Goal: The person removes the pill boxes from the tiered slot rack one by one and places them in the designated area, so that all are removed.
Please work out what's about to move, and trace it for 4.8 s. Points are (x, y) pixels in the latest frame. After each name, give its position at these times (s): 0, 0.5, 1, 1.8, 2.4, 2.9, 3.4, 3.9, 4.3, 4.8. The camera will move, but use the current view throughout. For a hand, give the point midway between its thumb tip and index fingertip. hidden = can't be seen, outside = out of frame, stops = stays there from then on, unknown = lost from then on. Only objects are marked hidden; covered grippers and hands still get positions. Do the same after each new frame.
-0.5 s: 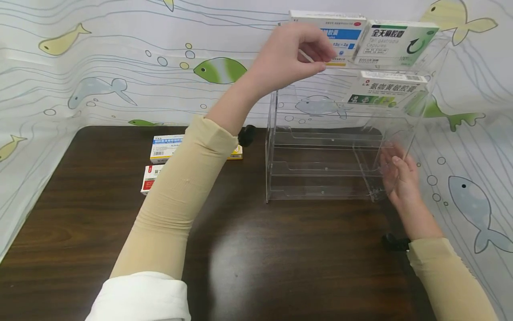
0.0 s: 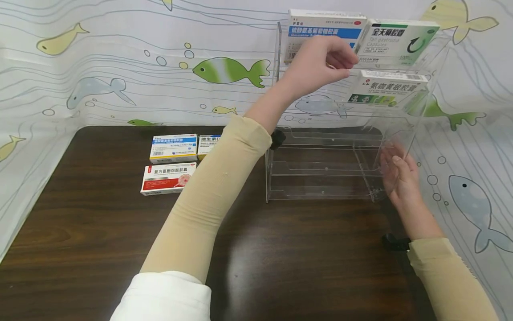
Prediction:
white medicine box with green cartoon strip: (386, 89) (386, 89) (387, 90) (386, 91) (381, 68) (337, 50) (251, 88) (224, 141) (222, 164) (225, 175)
left hand: (352, 65) (366, 68) (368, 75) (370, 74) (354, 46) (292, 31) (213, 72) (190, 127) (193, 151) (199, 164)

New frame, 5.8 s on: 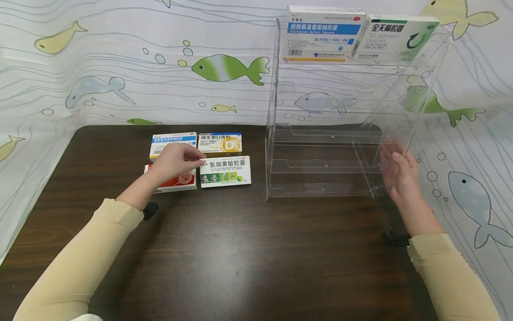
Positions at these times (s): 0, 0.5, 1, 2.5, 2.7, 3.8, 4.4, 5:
left hand: (199, 163) (200, 164) (202, 169) (198, 169) (197, 167) (226, 64) (263, 12) (285, 5)

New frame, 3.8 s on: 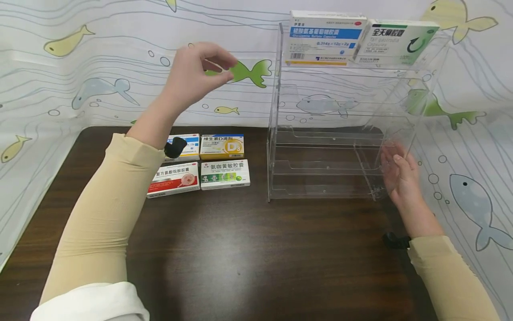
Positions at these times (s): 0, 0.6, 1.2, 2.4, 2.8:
left hand: (229, 67) (266, 17) (288, 10) (294, 2) outside

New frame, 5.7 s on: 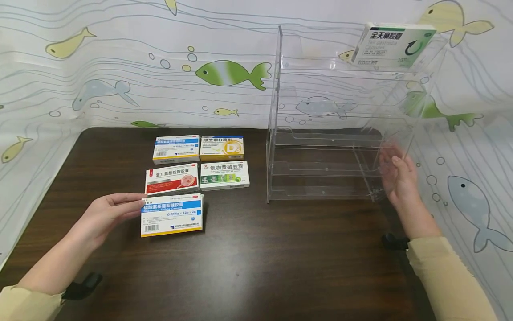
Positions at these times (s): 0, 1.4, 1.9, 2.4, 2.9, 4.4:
left hand: (143, 202) (142, 212) (141, 213) (137, 209) (141, 184) unknown

